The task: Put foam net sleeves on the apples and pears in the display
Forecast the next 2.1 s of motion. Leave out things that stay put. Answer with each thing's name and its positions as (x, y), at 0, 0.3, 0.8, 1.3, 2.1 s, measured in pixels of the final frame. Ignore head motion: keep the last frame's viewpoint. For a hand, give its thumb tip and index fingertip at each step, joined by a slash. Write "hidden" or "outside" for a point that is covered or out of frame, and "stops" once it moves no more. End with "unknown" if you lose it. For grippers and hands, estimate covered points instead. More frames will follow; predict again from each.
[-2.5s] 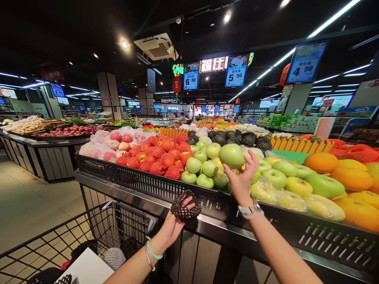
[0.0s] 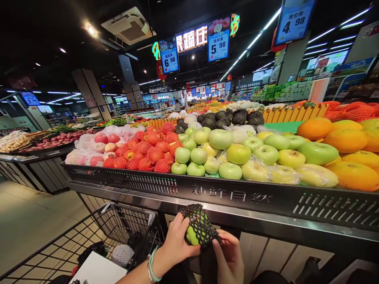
green apple: (197, 230) (195, 224) (194, 220) (201, 227) (207, 237)
black foam net sleeve: (200, 225) (198, 222) (197, 218) (201, 227) (205, 245)
left hand: (198, 246)/(195, 225) (199, 237)/(188, 211) (191, 218)/(185, 204) (199, 238)/(185, 204) (191, 252)/(188, 200)
right hand: (216, 240)/(218, 237) (207, 242)/(213, 233) (214, 234)/(209, 235) (206, 246)/(200, 226) (209, 260)/(215, 219)

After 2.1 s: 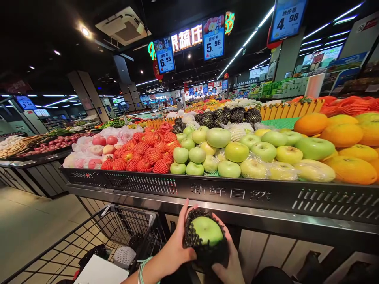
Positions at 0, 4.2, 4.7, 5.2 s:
green apple: (207, 236) (256, 123) stops
black foam net sleeve: (205, 244) (253, 122) stops
black foam net sleeve: hidden (125, 224) (205, 238) (208, 233)
left hand: (191, 252)/(188, 200) (124, 207)/(125, 209) (195, 230)/(190, 231) (187, 231)/(184, 235)
right hand: (210, 259)/(214, 218) (233, 241)/(217, 221) unknown

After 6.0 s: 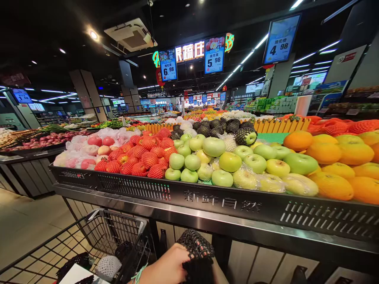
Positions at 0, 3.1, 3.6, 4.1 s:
black foam net sleeve: (196, 251) (175, 231) (174, 229) (186, 244)
yellow-green apple: (230, 162) (232, 167) (241, 182) (213, 231)
left hand: (195, 272)/(198, 282) (180, 236)/(189, 219) (176, 231)/(184, 213) (188, 259)/(199, 243)
right hand: (193, 269)/(193, 241) (226, 170)/(238, 158) (230, 187)/(255, 177) (220, 236)/(226, 215)

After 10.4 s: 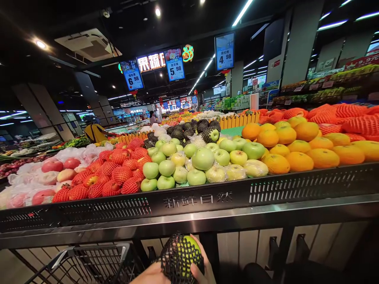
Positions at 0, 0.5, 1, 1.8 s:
black foam net sleeve: (178, 259) (178, 263) (181, 271) (183, 278)
yellow-green apple: (187, 255) (184, 264) (190, 258) (186, 275)
right hand: (186, 269)/(190, 239) (186, 276)/(184, 250) (202, 257)/(195, 235) (204, 260)/(192, 260)

